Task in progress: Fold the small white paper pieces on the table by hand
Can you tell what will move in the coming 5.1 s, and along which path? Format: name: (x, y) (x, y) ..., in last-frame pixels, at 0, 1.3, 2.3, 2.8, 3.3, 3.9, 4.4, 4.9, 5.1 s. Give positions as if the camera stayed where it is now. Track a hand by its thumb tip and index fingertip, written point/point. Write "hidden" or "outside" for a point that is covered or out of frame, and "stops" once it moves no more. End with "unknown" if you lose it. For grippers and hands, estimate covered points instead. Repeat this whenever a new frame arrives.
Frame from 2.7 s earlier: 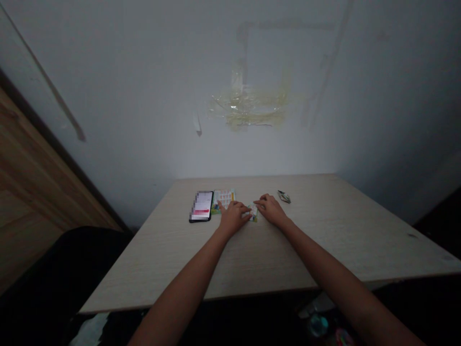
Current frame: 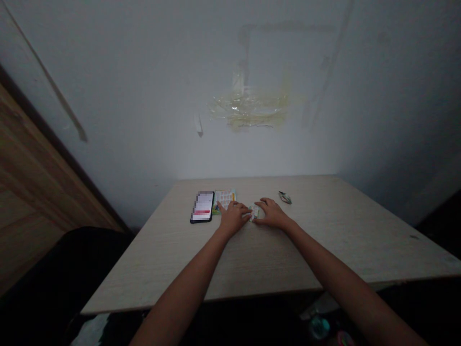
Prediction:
left hand: (251, 216)/(253, 212) (251, 216)/(248, 204) (251, 209)/(252, 210) (254, 216)/(253, 213) stops
right hand: (253, 222)/(255, 204) (258, 210)/(257, 202) (260, 208)/(259, 209) (261, 209)/(262, 207) (261, 211)/(261, 212) stops

